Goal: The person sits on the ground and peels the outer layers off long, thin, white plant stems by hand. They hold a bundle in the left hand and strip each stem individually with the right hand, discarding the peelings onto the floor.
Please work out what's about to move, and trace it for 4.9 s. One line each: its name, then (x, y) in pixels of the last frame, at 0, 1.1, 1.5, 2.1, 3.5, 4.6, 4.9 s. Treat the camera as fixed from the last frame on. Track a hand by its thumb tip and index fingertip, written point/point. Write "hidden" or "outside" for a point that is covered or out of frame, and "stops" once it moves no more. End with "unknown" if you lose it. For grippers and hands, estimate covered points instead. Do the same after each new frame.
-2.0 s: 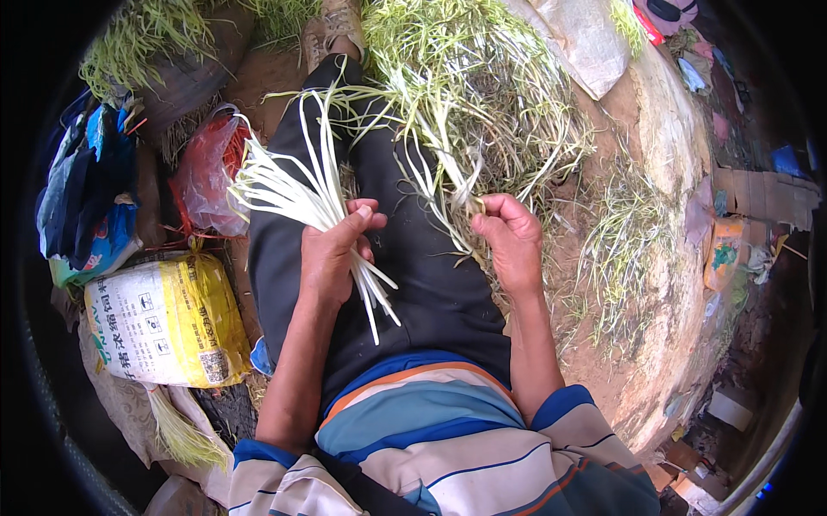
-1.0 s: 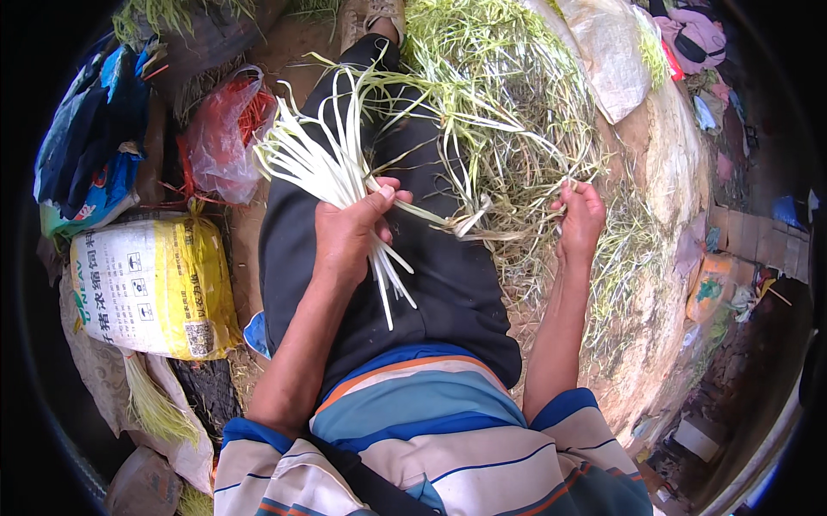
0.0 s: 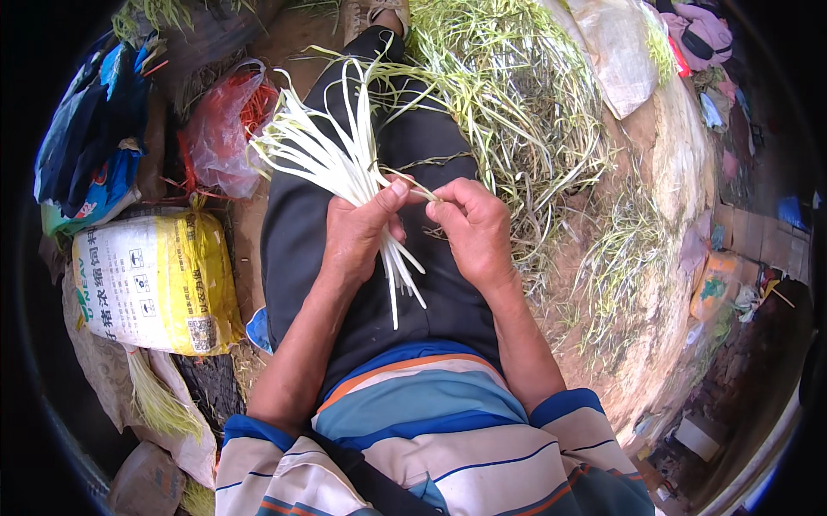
bundle of peeled white stems: (346, 174) (318, 175) (319, 171) (328, 174) (317, 172) (356, 177) (359, 174)
long thin white plant stem: (382, 178) (371, 177) (378, 180) (396, 125) (368, 195) hidden hidden
left hand: (401, 183)/(405, 180) (360, 169)/(365, 169) (361, 169)/(370, 166) (370, 169)/(382, 165) (350, 167)/(367, 172) (408, 197)/(408, 195) (415, 202)/(414, 201)
right hand: (435, 206)/(437, 203) (536, 220)/(537, 225) (536, 236)/(535, 215) (463, 205)/(462, 208) (497, 245)/(496, 246) (441, 228)/(443, 227) (433, 229)/(439, 228)

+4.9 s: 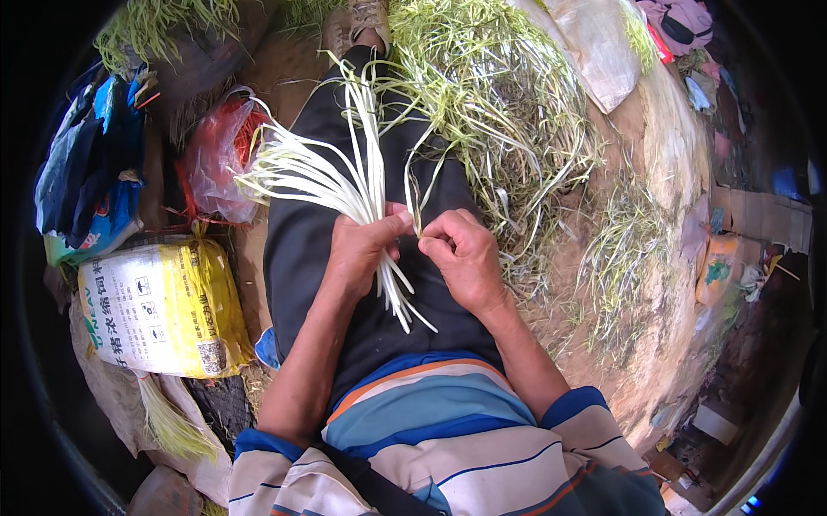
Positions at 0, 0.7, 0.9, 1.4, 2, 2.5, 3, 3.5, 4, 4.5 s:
bundle of peeled white stems: (351, 193) (362, 195) (360, 194) (309, 190) (319, 190) (311, 191) (308, 188) (305, 193) (335, 199) (313, 184)
long thin white plant stem: (410, 168) (417, 170) (410, 180) (371, 191) (374, 199) (372, 198) (370, 198) (370, 186) (364, 198) hidden
left hand: (407, 215)/(406, 215) (419, 225)/(413, 224) (416, 219)/(410, 219) (351, 181)/(353, 181) (364, 187)/(364, 185) (354, 182)/(355, 182) (351, 183)/(355, 182) (336, 180)/(350, 172) (383, 204)/(387, 201) (342, 183)/(360, 182)
right hand: (427, 240)/(432, 239) (415, 210)/(415, 221) (432, 208)/(428, 219) (564, 224)/(556, 236) (463, 231)/(464, 204) (527, 248)/(526, 254) (526, 244)/(528, 225) (449, 238)/(444, 244) (398, 236)/(396, 238) (535, 248)/(538, 240)

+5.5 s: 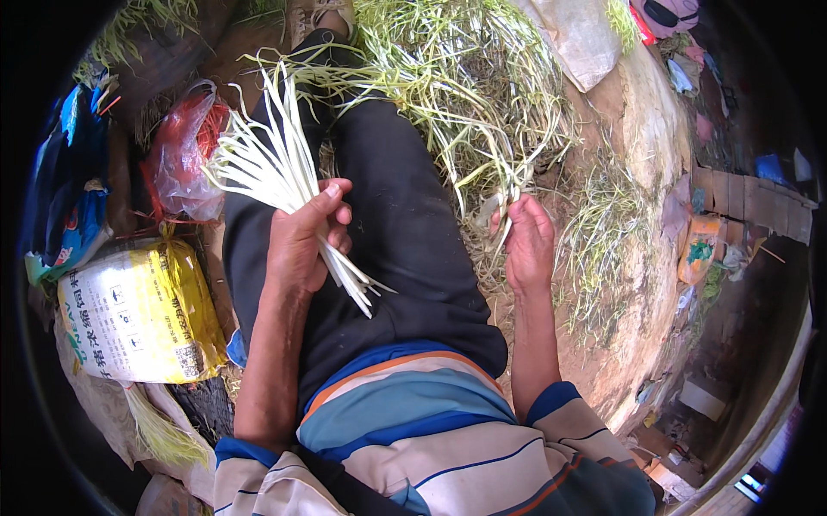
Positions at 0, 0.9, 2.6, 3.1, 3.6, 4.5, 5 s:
bundle of peeled white stems: (287, 184) (313, 188) (314, 185) (316, 186) (319, 186) (315, 183) (312, 180)
long thin white plant stem: (498, 155) (383, 178) (376, 180) stops
left hand: (336, 189)/(345, 186) (367, 211)/(362, 199) (367, 207)/(363, 190) (370, 209)/(364, 190) (371, 211)/(367, 191) (366, 206)/(362, 188) (364, 203)/(360, 185)
right hand: (520, 197)/(506, 202) (388, 260)/(395, 236) (398, 228)/(397, 227) (386, 225)/(392, 227) (396, 218)/(397, 226) (425, 203)/(422, 211) (434, 207)/(430, 212)

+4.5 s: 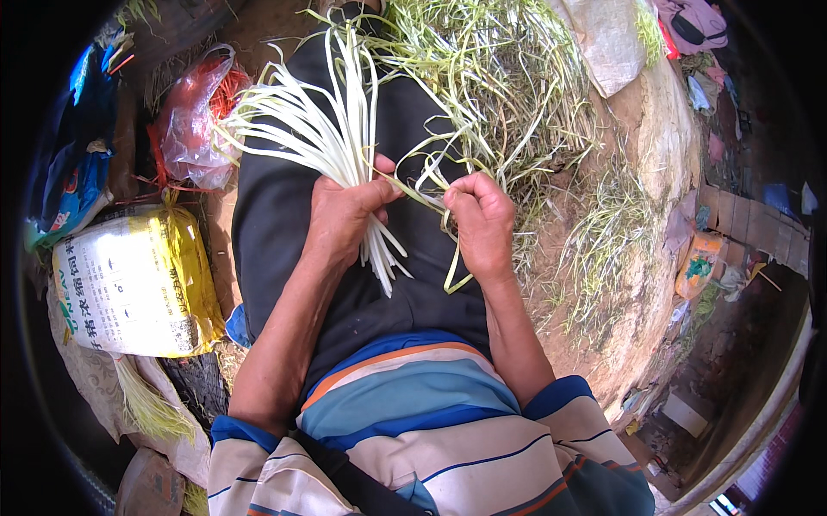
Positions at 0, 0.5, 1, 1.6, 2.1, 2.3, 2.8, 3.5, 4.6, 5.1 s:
bundle of peeled white stems: (339, 157) (336, 153) (336, 154) (340, 153) (246, 132) (248, 138) (293, 161) (274, 165) (246, 163) (237, 168)
long thin white plant stem: (403, 165) (401, 163) (400, 163) (399, 157) (338, 147) (345, 150) (362, 177) (364, 168) (344, 158) (326, 170)
left hand: (391, 187)/(388, 167) (389, 183)/(386, 164) (387, 182)/(385, 163) (393, 177)/(393, 166) (300, 123)/(296, 116) (304, 130)/(299, 123) (349, 161)/(342, 156) (337, 164)/(329, 152) (304, 149)/(303, 142) (280, 149)/(280, 142)
right hand: (451, 190)/(448, 197) (459, 194)/(455, 200) (463, 194)/(459, 199) (445, 198)/(444, 204) (555, 222)/(550, 226) (561, 238)/(566, 230) (405, 201)/(412, 190) (517, 230)/(519, 230) (526, 223)/(524, 227) (509, 239)/(510, 223)

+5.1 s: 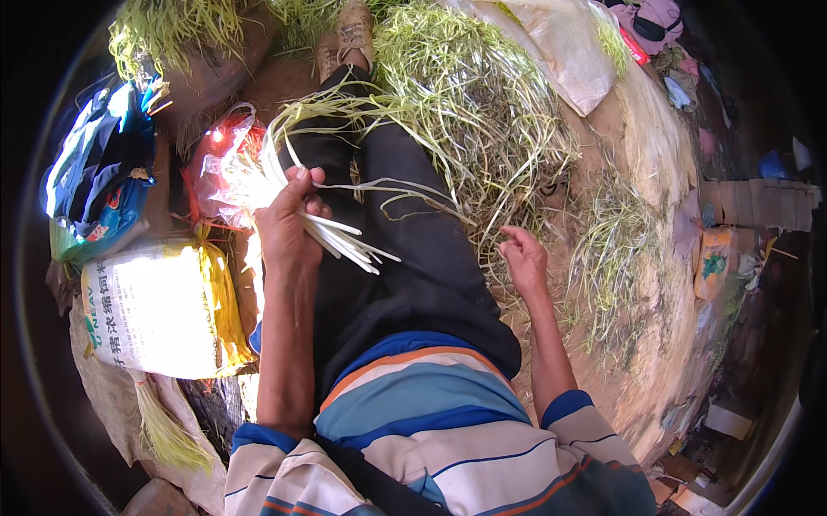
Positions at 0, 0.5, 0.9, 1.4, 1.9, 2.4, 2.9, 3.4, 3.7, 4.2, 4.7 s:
bundle of peeled white stems: (269, 184) (272, 182) (325, 186) (334, 185) (311, 180) (309, 179) (311, 183) (312, 184) (291, 163) (137, 95) (258, 129)
long thin white plant stem: (336, 187) (333, 160) (399, 113) (366, 170) (370, 193) (372, 192) (372, 194) (349, 183) hidden hidden hidden
long thin white plant stem: hidden hidden hidden hidden hidden hidden hidden hidden hidden (432, 162) (459, 157)
left hand: (301, 170)/(300, 167) (305, 165)/(308, 162) (372, 186)/(371, 183) (382, 193)/(380, 191) (356, 177)/(358, 179) (354, 178)/(354, 178) (357, 181)/(356, 183) (347, 189)/(354, 184) (303, 164)/(315, 164) (104, 106)/(120, 99) (261, 134)/(282, 131)
right hand: (505, 251)/(504, 237) (426, 202)/(427, 194) (433, 209)/(426, 204) (409, 219)/(408, 217) (491, 227)/(489, 234) (480, 235)/(473, 222) (461, 240)/(440, 236) (389, 238)/(373, 224) (433, 210)/(422, 200) (446, 215)/(441, 221) (508, 208)/(497, 218)

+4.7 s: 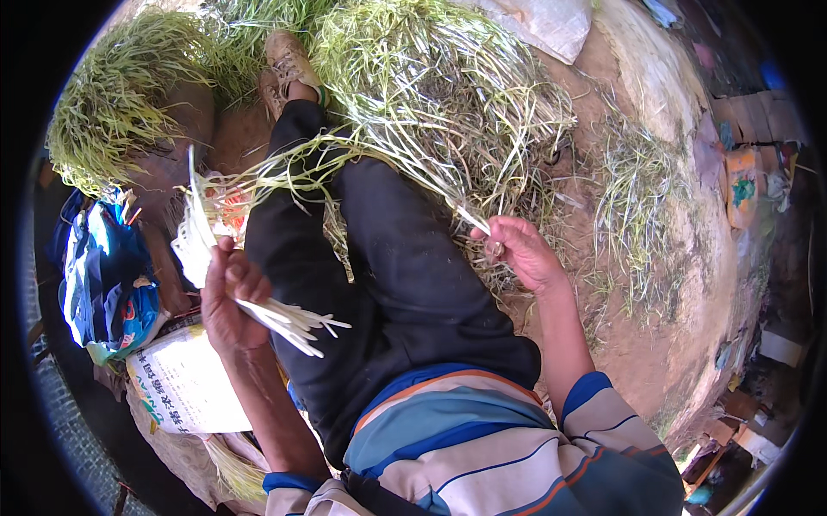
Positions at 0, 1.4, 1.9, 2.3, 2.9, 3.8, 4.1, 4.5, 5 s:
bundle of peeled white stems: (204, 252) (290, 252) (290, 252) (299, 254) (298, 254) (258, 263) (251, 272) (226, 280) (251, 280)
long thin white plant stem: (426, 181) (363, 276) (348, 286) (353, 279) (351, 288) (311, 296) (308, 293) (284, 301) (304, 321)
left hand: (209, 254)/(226, 242) (332, 264)/(330, 253) (331, 263)/(331, 253) (344, 269)/(341, 258) (343, 273)/(341, 262) (291, 275)/(290, 262) (285, 279)/(282, 266) (251, 279)/(252, 268) (284, 292)/(281, 278)
right hand: (496, 224)/(487, 236) (551, 239)/(559, 245) (409, 227)/(412, 205) (370, 216)/(371, 227) (404, 213)/(405, 202) (452, 256)/(441, 240) (392, 292)/(395, 291) (535, 244)/(531, 245) (408, 170)/(399, 157)

